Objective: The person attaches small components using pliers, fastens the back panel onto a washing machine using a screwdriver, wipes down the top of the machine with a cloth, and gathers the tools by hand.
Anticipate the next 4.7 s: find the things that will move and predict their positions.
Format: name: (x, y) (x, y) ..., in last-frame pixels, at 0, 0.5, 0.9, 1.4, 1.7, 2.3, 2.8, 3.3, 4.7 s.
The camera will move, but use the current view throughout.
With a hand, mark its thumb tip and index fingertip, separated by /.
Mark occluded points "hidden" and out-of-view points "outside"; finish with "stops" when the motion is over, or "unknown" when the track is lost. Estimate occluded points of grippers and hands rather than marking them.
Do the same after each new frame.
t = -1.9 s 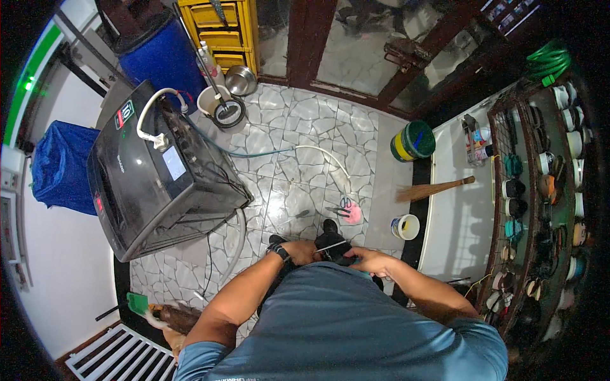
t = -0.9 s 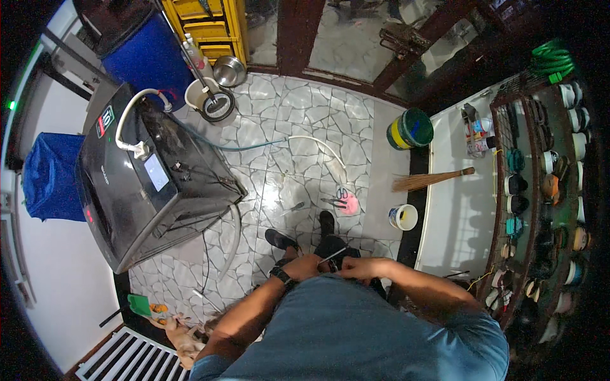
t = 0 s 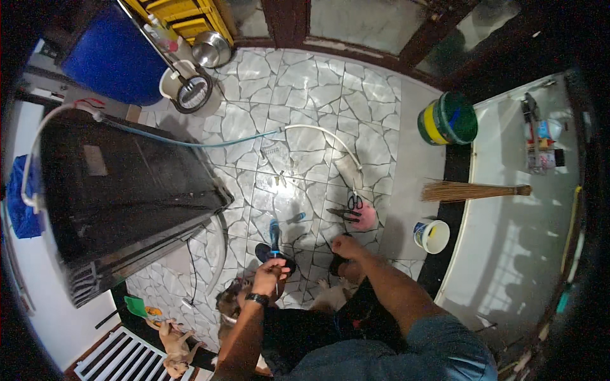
blue and black screwdriver: (274, 236) (310, 217) (289, 216) (278, 207) (262, 204) (312, 187) (306, 189) (279, 192) (232, 189)
blue and black screwdriver: (296, 218) (296, 218) (305, 214) (298, 230) (306, 227) (325, 220) (322, 224) (298, 234) (271, 216)
blue-handled scissors: (355, 200) (355, 200) (355, 200) (355, 200) (355, 200) (336, 210) (318, 219) (294, 227) (264, 211)
dark-handled pliers: (343, 213) (343, 213) (344, 209) (291, 217) (289, 218) (322, 210) (318, 208) (290, 211) (252, 196)
small white plastic and brass parts: (281, 180) (281, 180) (281, 180) (281, 180) (281, 180) (281, 180) (281, 180) (281, 180) (259, 191)
left hand: (280, 265)/(283, 259) (310, 231)/(305, 224) (297, 222)/(287, 225) (287, 215)/(290, 214) (285, 205)/(287, 208) (326, 203)/(323, 204) (318, 202)/(318, 204) (297, 207)/(301, 204) (258, 194)/(262, 191)
right hand: (334, 249)/(336, 246) (363, 209)/(366, 205) (350, 219)/(352, 208) (296, 222)/(297, 213) (295, 226)/(292, 214) (346, 197)/(349, 194) (386, 204)/(390, 206) (373, 192)/(380, 189) (265, 183)/(267, 178)

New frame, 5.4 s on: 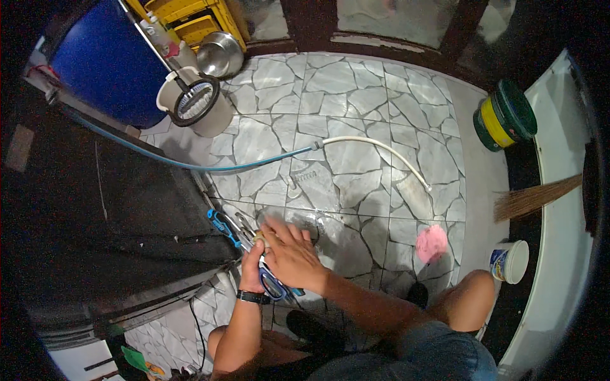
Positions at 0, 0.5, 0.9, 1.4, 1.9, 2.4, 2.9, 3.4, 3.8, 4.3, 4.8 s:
dark gray washing machine: (110, 224) (110, 224) (110, 224) (110, 224) (110, 224) (110, 224) (110, 224) (110, 224) (110, 224) (27, 238) hidden
pink cloth: (431, 244) (431, 244) (431, 244) (431, 244) (431, 244) (427, 235) (400, 276) hidden hidden hidden hidden
blue and black screwdriver: (222, 227) (221, 226) (227, 226) (256, 199) (291, 194) (319, 214) (287, 360) hidden hidden hidden hidden
blue and black screwdriver: (295, 289) (293, 294) (302, 293) (315, 291) (328, 288) hidden hidden hidden hidden hidden hidden
blue-handled scissors: (274, 283) (270, 286) (278, 281) (294, 270) (323, 285) (342, 306) outside hidden hidden hidden hidden
small white plastic and brass parts: (259, 238) (267, 253) (275, 245) (282, 226) (302, 243) (354, 255) (371, 374) hidden hidden hidden hidden
metal coil spring: (305, 176) (299, 182) (293, 187) (294, 214) hidden hidden hidden hidden hidden hidden hidden
black power cord: (200, 333) (200, 333) (200, 333) (200, 333) (200, 333) (200, 333) (200, 333) (200, 333) (182, 332) (133, 323) hidden
left hand: (257, 242)/(265, 233) (253, 253)/(258, 240) (263, 248)/(267, 233) (281, 230)/(289, 223) (307, 237)/(318, 224) (352, 269)/(359, 250) outside unknown
right hand: (271, 253)/(266, 226) (294, 183)/(298, 166) (296, 196)/(297, 190) (297, 223)/(304, 211) (354, 222)/(352, 215) (418, 235)/(424, 232) (392, 233)/(395, 234) unknown

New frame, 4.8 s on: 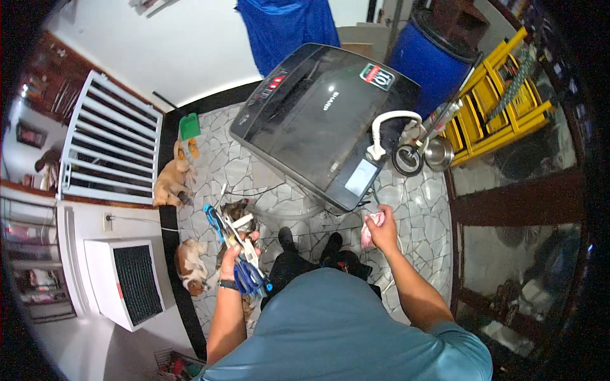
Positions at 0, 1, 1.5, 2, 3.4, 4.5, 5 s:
dark gray washing machine: (324, 124) (324, 124) (324, 124) (324, 124) (332, 112) (329, 76) (310, 72)
pink cloth: (371, 228) (333, 278) (308, 307) (388, 298) (409, 116) (405, 62) (375, 74)
blue and black screwdriver: (213, 219) (185, 174) (183, 167) (197, 165) (219, 102) (260, 114) (280, 101)
blue and black screwdriver: (264, 283) hidden hidden hidden (247, 155) (290, 178) (260, 142)
blue-handled scissors: (246, 276) (198, 224) (195, 216) (207, 212) (232, 142) (272, 166) (284, 155)
small white plastic and brass parts: (242, 238) (203, 191) (199, 184) (214, 179) (235, 112) (277, 130) (305, 122)
black power cord: (367, 211) (328, 277) (334, 290) (384, 277) hidden (337, 170) hidden
left hand: (237, 247)/(243, 237) (197, 196)/(203, 191) (193, 189)/(202, 185) (207, 185)/(216, 182) (225, 117)/(235, 114) (266, 136)/(275, 133) (297, 129)/(308, 126)
right hand: (365, 220)/(381, 205) (333, 258)/(334, 267) (352, 294)/(356, 264) (411, 272)/(416, 270) (391, 95)/(413, 92) (391, 59)/(404, 55) (372, 81)/(397, 69)

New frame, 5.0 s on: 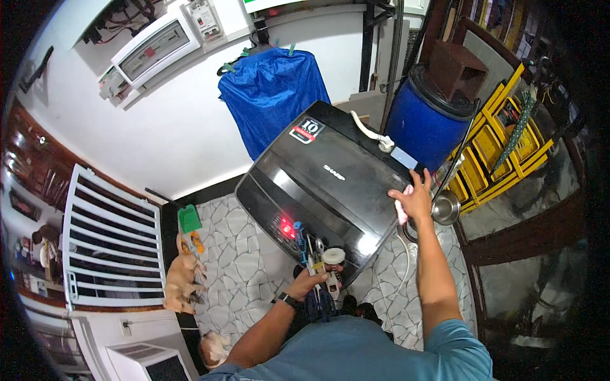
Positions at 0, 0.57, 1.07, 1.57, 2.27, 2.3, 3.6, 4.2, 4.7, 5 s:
dark gray washing machine: (322, 190) (326, 192) (325, 191) (331, 191) (328, 191) (319, 188) (302, 175) stops
pink cloth: (403, 205) (407, 209) (404, 209) (407, 209) (326, 137) (317, 132) (285, 145) (431, 157) (437, 90) (436, 92)
blue and black screwdriver: (300, 240) (209, 192) (204, 163) (226, 148) (205, 176) (189, 185) (199, 233) (206, 213) (253, 241) (272, 229)
blue and black screwdriver: (288, 289) (246, 252) (239, 227) (233, 206) (230, 232) (219, 240) hidden hidden hidden (342, 281)
blue-handled scissors: (317, 301) (232, 247) (219, 197) (222, 196) (216, 227) (204, 236) (225, 277) (224, 266) (279, 277) (322, 282)
small white plastic and brass parts: (332, 261) (234, 203) (220, 165) (233, 165) (219, 193) (205, 202) (220, 242) (224, 227) (274, 253) (298, 239)
left hand: (326, 275)/(334, 262) (230, 218)/(240, 208) (215, 171)/(222, 169) (226, 170)/(238, 167) (213, 200)/(225, 192) (211, 206)/(222, 197) (217, 249)/(226, 240) (221, 235)/(229, 227) (275, 260)/(278, 257) (303, 249)/(302, 238)
right hand: (391, 194)/(415, 171) (399, 196)/(427, 173) (394, 192)/(428, 175) (399, 194)/(432, 177) (312, 126)/(336, 121) (313, 125)/(335, 121) (279, 127)/(292, 128) (433, 150)/(434, 148) (444, 101)/(452, 100) (432, 122)/(437, 118)

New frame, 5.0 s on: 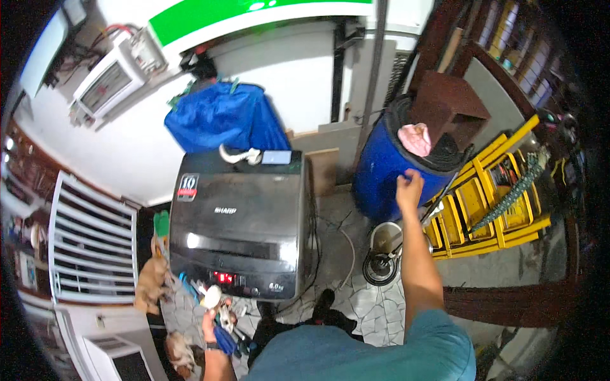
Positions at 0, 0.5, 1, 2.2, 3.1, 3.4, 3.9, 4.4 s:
blue and black screwdriver: (190, 287) (222, 238) (206, 251) (153, 309) (172, 310) (169, 310) (154, 297) (143, 286)
blue and black screwdriver: (244, 341) hidden hidden (197, 358) (217, 367) hidden hidden hidden
blue-handled scissors: (225, 338) (229, 308) (193, 305) (182, 357) (200, 363) (199, 363) (179, 349) (160, 333)
small white plastic and brass parts: (212, 298) (237, 275) (204, 290) (174, 326) (197, 331) (196, 332) (176, 317) (162, 307)
left hand: (211, 309)/(218, 295) (237, 281)/(250, 268) (204, 287)/(221, 281) (168, 335)/(179, 322) (189, 340)/(202, 325) (189, 341)/(199, 325) (169, 325)/(182, 311) (154, 313)/(168, 304)
right hand: (400, 181)/(407, 175) (240, 279)/(235, 266) (198, 298)/(193, 280) outside outside outside (321, 380)/(323, 378) (225, 275)/(226, 262)

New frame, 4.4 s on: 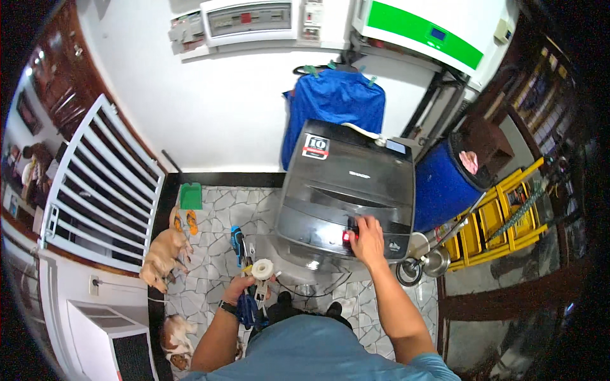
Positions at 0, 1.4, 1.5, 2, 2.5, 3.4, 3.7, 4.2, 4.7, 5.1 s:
blue and black screwdriver: (237, 243) (247, 253) (253, 252) (259, 246) (252, 259) (285, 262) (335, 265) (360, 262) (342, 276) (346, 265)
blue and black screwdriver: hidden hidden hidden (287, 319) (281, 333) (299, 337) (341, 340) (364, 338) (355, 343) (378, 325)
blue-handled scissors: (249, 309) (265, 319) (265, 317) (270, 315) (262, 327) (283, 333) (330, 340) (355, 336) (344, 345) (369, 330)
small white plastic and brass parts: (262, 271) (266, 276) (269, 274) (280, 274) (270, 286) (290, 289) (335, 297) (360, 296) (350, 309) (361, 299)
left hand: (251, 279)/(266, 269) (260, 284)/(270, 272) (263, 283)/(273, 273) (272, 283)/(283, 272) (262, 296)/(275, 283) (287, 298)/(294, 292) (338, 304)/(336, 290) (359, 304)/(360, 294) (348, 318)/(350, 307) (362, 302)/(361, 299)
right hand: (352, 234)/(358, 221) (401, 243)/(408, 237) (405, 240)/(412, 237) (411, 236)/(413, 236) (417, 235)/(421, 234) (417, 247)/(416, 240) (400, 296)/(394, 298) (394, 301)/(393, 302) (410, 317)/(407, 319) (391, 267)/(389, 267)

